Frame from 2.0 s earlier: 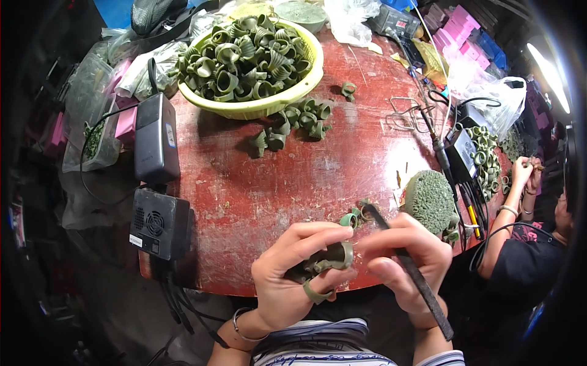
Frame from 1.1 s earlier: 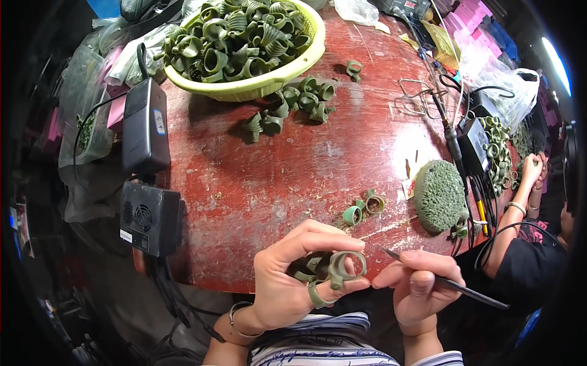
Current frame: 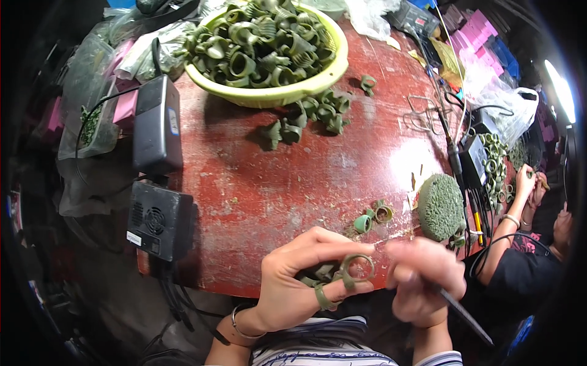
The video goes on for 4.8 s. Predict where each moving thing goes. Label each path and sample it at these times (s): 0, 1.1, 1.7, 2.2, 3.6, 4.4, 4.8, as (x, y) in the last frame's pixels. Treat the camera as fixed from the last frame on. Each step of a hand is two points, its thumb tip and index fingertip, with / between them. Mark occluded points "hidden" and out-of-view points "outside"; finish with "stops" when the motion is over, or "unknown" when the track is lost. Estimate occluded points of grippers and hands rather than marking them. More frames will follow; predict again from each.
dark metal carving knife: (446, 295) (454, 296) (447, 299) (435, 310) (441, 303) (442, 298) (434, 297)
bunch of green wax rings: (319, 273) (327, 270) (343, 276) (339, 275) (333, 283) (328, 283) (325, 291)
green wax ring: (291, 134) (355, 264) (365, 274) (361, 274) (361, 279) (367, 275) (369, 281)
left hand: (367, 282)/(366, 245) (364, 282)/(364, 242) (377, 284)/(371, 258) (369, 286)/(362, 254) (363, 299)/(369, 259) (371, 290)/(366, 253) (373, 293)/(368, 261)
right hand: (386, 264)/(390, 244) (409, 292)/(405, 262) (403, 286)/(405, 272) (389, 300)/(394, 279) (399, 302)/(396, 282) (416, 292)/(407, 272) (378, 304)/(377, 284)

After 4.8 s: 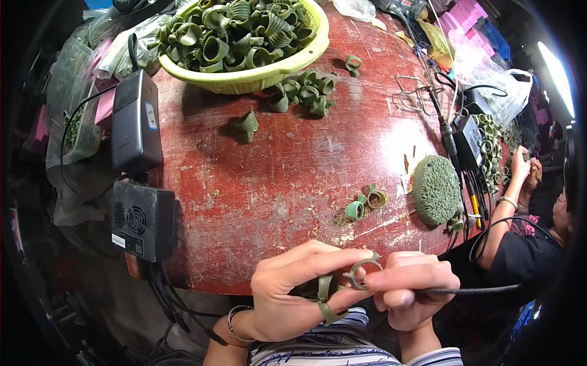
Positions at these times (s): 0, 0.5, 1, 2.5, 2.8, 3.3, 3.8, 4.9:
dark metal carving knife: (438, 291) (429, 279) (305, 196) (469, 280) (449, 282) (448, 282) (449, 247) (433, 290)
bunch of green wax rings: (316, 287) (296, 266) (221, 230) (325, 283) (321, 286) (317, 285) (301, 257) (309, 246)
green wax ring: (365, 274) (341, 250) hidden hidden hidden hidden hidden hidden
green wax ring: (248, 124) (248, 124) (261, 124) (371, 270) (365, 273) (364, 276) (337, 242) hidden
left hand: (370, 288)/(362, 253) (340, 264)/(334, 227) (236, 241)/(241, 193) (376, 279)/(372, 244) (368, 283)/(362, 252) (373, 290)/(359, 256) (339, 259)/(335, 222) (354, 265)/(342, 210)
right hand: (375, 301)/(373, 278) (360, 232)/(358, 208) (278, 142)/(264, 128) (441, 276)/(414, 258) (376, 293)/(375, 272) (381, 291)/(377, 269) (374, 208)/(366, 187) (408, 268)/(408, 227)

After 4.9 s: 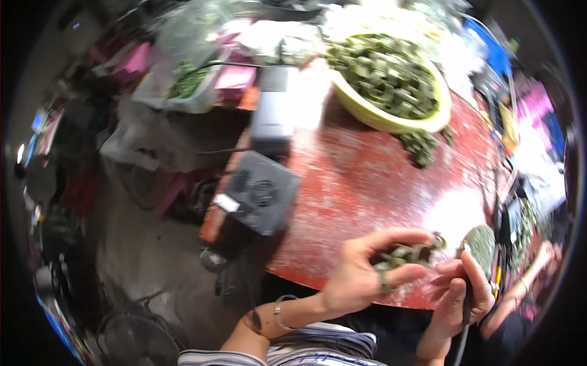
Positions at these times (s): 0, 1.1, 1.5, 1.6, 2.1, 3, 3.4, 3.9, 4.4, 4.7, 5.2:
dark metal carving knife: (467, 307) (473, 313) (469, 320) (469, 318) (474, 311) (470, 317) (471, 323) (461, 327) (449, 317) (438, 320) (492, 283)
bunch of green wax rings: (399, 256) (389, 276) (397, 276) (395, 274) (395, 278) (405, 278) (395, 292) (410, 282) (402, 284) (394, 282) (383, 267)
green wax ring: hidden (414, 277) (419, 278) (417, 276) (419, 280) (426, 284) (421, 290) (429, 290) (429, 285) (415, 286) (401, 275)
left hand: (427, 275)/(429, 236) (414, 294)/(417, 261) (419, 293)/(420, 260) (417, 291)/(419, 260) (416, 297)/(421, 265) (429, 293)/(425, 272) (418, 312)/(428, 273) (432, 286)/(425, 285) (427, 300)/(427, 261) (418, 284)/(424, 264) (409, 274)/(411, 259)
right hand: (458, 285)/(461, 260) (427, 302)/(434, 290) (429, 307)/(436, 293) (428, 301)/(437, 288) (433, 301)/(438, 289) (440, 302)/(444, 290) (436, 307)/(443, 293) (441, 314)/(441, 299) (416, 303)/(441, 284) (408, 306)/(427, 285) (451, 250)/(448, 233)

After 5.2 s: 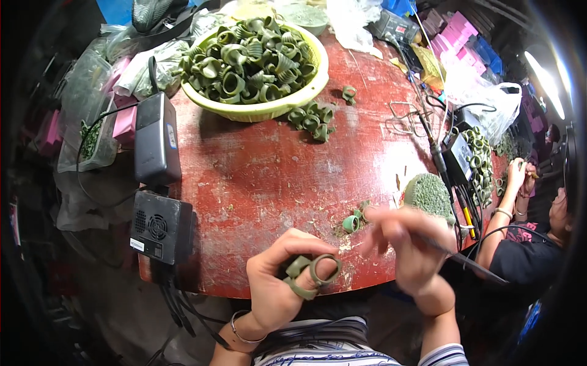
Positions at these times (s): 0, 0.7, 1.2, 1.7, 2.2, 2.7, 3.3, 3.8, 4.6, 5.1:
dark metal carving knife: (445, 251) (406, 249) (440, 293) (442, 284) (440, 290) (438, 296) (434, 289) (330, 162) (448, 290) (428, 299)
bunch of green wax rings: (298, 267) (285, 256) (314, 282) (322, 283) (319, 279) (318, 277) (312, 279) (288, 250) (328, 271) (334, 272)
green wax ring: (321, 133) (335, 223) (348, 270) (357, 276) (354, 270) (353, 265) (344, 264) hidden hidden hidden
green wax ring: hidden (308, 129) (308, 129) (308, 129) (308, 129) (308, 129) (308, 129) (325, 177) (352, 265) (352, 269)
left hand: (331, 266)/(329, 249) (324, 257)/(313, 228) (357, 289)/(347, 247) (359, 297)/(356, 256) (356, 293)/(353, 254) (361, 286)/(355, 248) (353, 272)/(341, 246) (271, 244)/(297, 206) (365, 283)/(367, 244) (367, 278)/(374, 245)
right hand: (374, 227)/(364, 210) (331, 222)/(350, 223) (413, 293)/(396, 256) (386, 292)/(383, 275) (396, 293)/(399, 275) (393, 287)/(390, 268) (394, 281)/(384, 265) (322, 134)/(329, 125) (413, 296)/(406, 272) (381, 299)/(391, 275)

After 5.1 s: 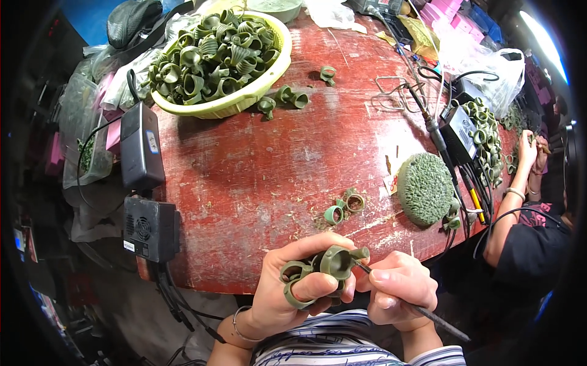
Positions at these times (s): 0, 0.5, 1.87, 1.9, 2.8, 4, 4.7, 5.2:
dark metal carving knife: (413, 306) (426, 297) (429, 294) (428, 298) (316, 140) (420, 293) (420, 298) (422, 285)
bunch of green wax rings: (300, 270) (303, 277) (326, 284) (325, 283) (243, 234) (305, 269) (319, 262) (320, 259)
green wax ring: (338, 263) (343, 270) (362, 263) (362, 263) hidden hidden hidden hidden
green wax ring: (266, 106) (266, 106) (266, 106) (266, 106) hidden (334, 271) (339, 259) (339, 255)
left hand: (332, 280)/(351, 239) (352, 290)/(344, 248) (360, 279)/(356, 249) (360, 279)/(356, 249) (247, 246)/(262, 182) (344, 308)/(345, 248) (337, 288)/(351, 232) (330, 273)/(351, 225)
right hand: (360, 301)/(368, 275) (376, 296)/(369, 279) (359, 288)/(365, 269) (360, 289)/(367, 269) (291, 106)/(292, 95) (360, 302)/(358, 274) (370, 299)/(366, 274) (376, 281)/(374, 257)

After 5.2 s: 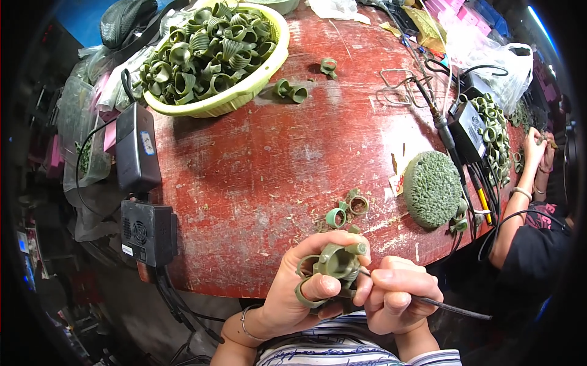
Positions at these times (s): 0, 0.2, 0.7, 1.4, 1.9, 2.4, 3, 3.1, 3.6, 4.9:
dark metal carving knife: (425, 299) (422, 294) (421, 306) (423, 305) (448, 271) (407, 290) (434, 316) (435, 313) (427, 313) (456, 215)
bunch of green wax rings: (316, 270) (314, 271) (308, 269) (313, 274) (332, 280) (321, 279) (330, 292) (328, 289) (328, 285) (179, 5)
green wax ring: (339, 262) (332, 258) (331, 262) (342, 269) (367, 271) (357, 270) (371, 296) (368, 292) (367, 281) hidden
left hand: (327, 286)/(351, 233) (310, 281)/(349, 233) (330, 288)/(347, 235) (362, 294)/(354, 248) (377, 294)/(360, 251) (365, 285)/(357, 246) (369, 317)/(374, 271) (370, 315)/(374, 268) (368, 301)/(367, 258) outside
right hand: (376, 293)/(374, 269) (361, 296)/(362, 268) (366, 307)/(379, 276) (370, 304)/(375, 274) (398, 276)/(390, 266) (363, 279)/(363, 267) (374, 320)/(376, 294) (372, 314)/(380, 288) (378, 305)/(388, 279) (401, 197)/(385, 187)

